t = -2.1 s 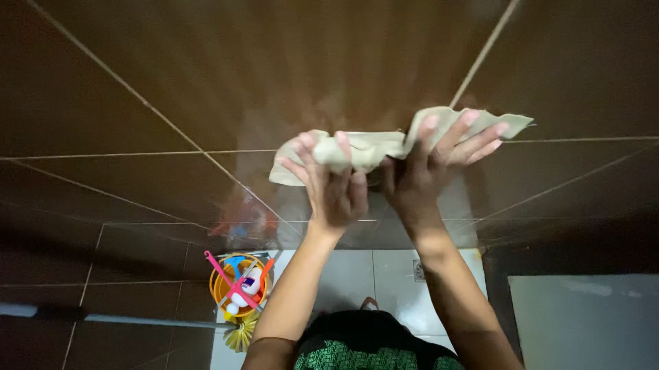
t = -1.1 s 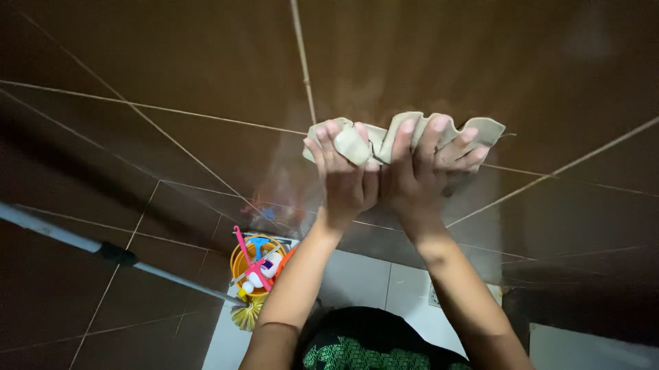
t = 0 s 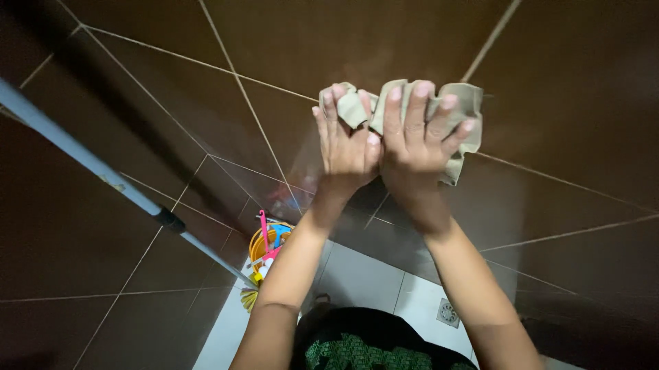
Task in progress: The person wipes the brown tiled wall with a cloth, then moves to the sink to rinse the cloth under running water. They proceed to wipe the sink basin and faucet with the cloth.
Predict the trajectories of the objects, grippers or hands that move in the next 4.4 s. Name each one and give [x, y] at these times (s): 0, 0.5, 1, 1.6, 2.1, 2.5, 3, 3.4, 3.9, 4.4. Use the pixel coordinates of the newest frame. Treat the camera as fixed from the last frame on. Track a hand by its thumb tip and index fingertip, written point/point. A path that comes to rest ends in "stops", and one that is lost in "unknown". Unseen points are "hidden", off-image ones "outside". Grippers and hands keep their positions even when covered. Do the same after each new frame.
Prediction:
beige cloth: [399, 115] [379, 152] [373, 94] [360, 126] [277, 66] [275, 116] [185, 48] [212, 93] [347, 127] [298, 112]
left hand: [377, 135]/[369, 99] [375, 178]/[371, 159] [349, 114]/[342, 89] [345, 148]/[339, 127] [275, 91]/[251, 57] [271, 122]/[273, 110] [211, 68]/[182, 32] [235, 109]/[216, 85] [353, 143]/[343, 114] [292, 110]/[270, 76]
right hand: [367, 134]/[390, 85] [377, 149]/[388, 145] [353, 97]/[386, 67] [348, 140]/[377, 119] [254, 82]/[247, 43] [289, 134]/[274, 111] [174, 65]/[146, 29] [210, 107]/[192, 82] [367, 135]/[370, 112] [307, 123]/[304, 98]

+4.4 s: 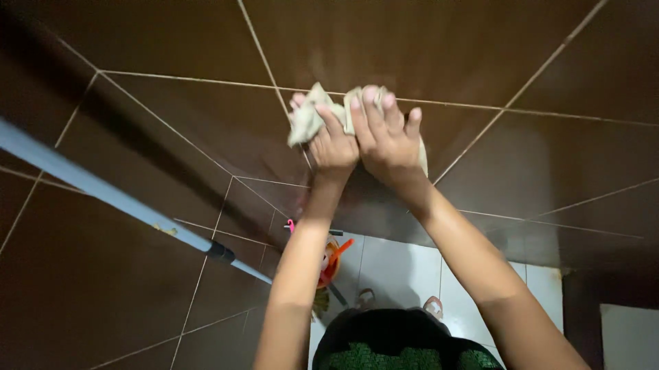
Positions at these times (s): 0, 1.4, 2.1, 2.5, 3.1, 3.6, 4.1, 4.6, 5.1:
beige cloth: [348, 115] [474, 145] [532, 160] outside [618, 171] outside outside outside outside
left hand: [342, 114]/[316, 82] [473, 152]/[483, 121] [530, 170]/[531, 161] outside [618, 176]/[635, 162] outside outside outside outside
right hand: [357, 125]/[351, 98] [479, 138]/[508, 128] [515, 162]/[567, 155] outside [609, 165]/outside outside outside outside outside

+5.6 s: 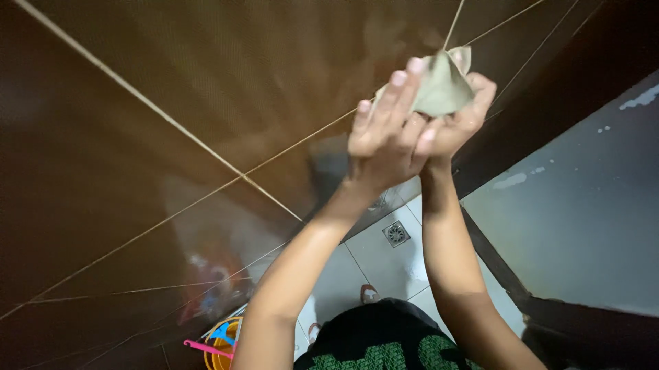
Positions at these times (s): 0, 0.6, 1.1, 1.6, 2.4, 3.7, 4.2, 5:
beige cloth: [432, 87] [421, 80] [357, 142] [354, 131] [366, 138] [105, 242] [148, 262] [143, 251]
left hand: [435, 130]/[420, 110] [384, 133]/[408, 115] [332, 195]/[329, 167] [330, 198]/[323, 167] [171, 258]/[64, 273] [173, 346]/[106, 342] [142, 333]/[95, 307] [129, 298]/[82, 275]
right hand: [438, 101]/[461, 71] [371, 106]/[459, 39] [358, 136]/[397, 127] [363, 127]/[390, 103] [333, 185]/[342, 150] [69, 239]/[21, 243] [170, 262]/[139, 269] [186, 267]/[191, 254]

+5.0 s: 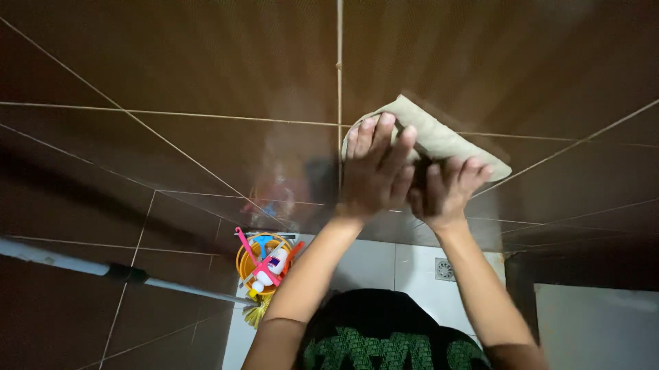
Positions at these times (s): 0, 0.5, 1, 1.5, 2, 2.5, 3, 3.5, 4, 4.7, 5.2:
beige cloth: [422, 139] [395, 82] [377, 154] [324, 81] [318, 142] [225, 85] [232, 129] [111, 89] [220, 133] [232, 133] [293, 74]
left hand: [412, 169]/[412, 125] [381, 97]/[372, 60] [364, 162]/[352, 146] [308, 99]/[296, 62] [307, 153]/[293, 132] [228, 94]/[191, 62] [224, 139]/[200, 121] [129, 94]/[71, 72] [227, 134]/[212, 120] [247, 139]/[202, 116] [279, 95]/[245, 58]
right hand: [410, 175]/[422, 167] [385, 115]/[439, 81] [379, 182]/[396, 156] [320, 101]/[355, 77] [322, 152]/[320, 135] [219, 103]/[211, 80] [233, 157]/[226, 139] [84, 121]/[63, 95] [225, 147]/[218, 134] [227, 147]/[225, 131] [309, 100]/[339, 69]

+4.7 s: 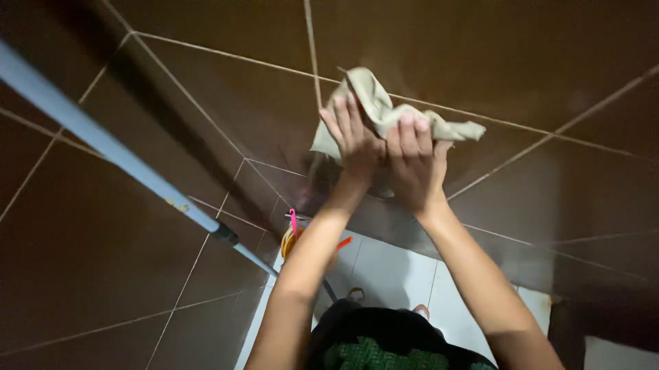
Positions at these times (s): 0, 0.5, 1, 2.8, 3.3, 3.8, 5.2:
beige cloth: [386, 121] [545, 73] [495, 152] [590, 155] [471, 149] outside outside
left hand: [389, 130]/[355, 98] [543, 94]/[576, 49] [490, 155]/[508, 133] [590, 152]/outside [469, 156]/[505, 145] outside [645, 158]/outside
right hand: [385, 135]/[392, 119] [512, 104]/[577, 76] [483, 169]/[488, 148] [548, 171]/[587, 160] [461, 174]/[465, 167] [609, 196]/outside outside

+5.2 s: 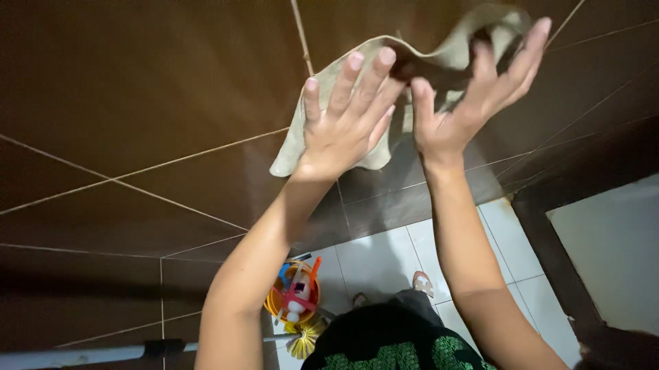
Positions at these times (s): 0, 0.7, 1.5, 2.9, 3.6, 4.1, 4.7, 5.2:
beige cloth: [399, 87] [389, 96] [402, 92] [560, 81] [624, 47] outside [587, 50] [507, 114]
left hand: [390, 96]/[398, 68] [351, 156]/[323, 134] [374, 134]/[325, 108] [540, 102]/[559, 70] [639, 63]/[658, 23] [639, 58]/outside [546, 72]/[541, 39] [498, 120]/[493, 100]
right hand: [420, 81]/[497, 41] [377, 85]/[418, 30] [422, 80]/[494, 28] [557, 67]/[641, 44] [621, 52]/outside outside [607, 37]/outside [507, 110]/[523, 86]

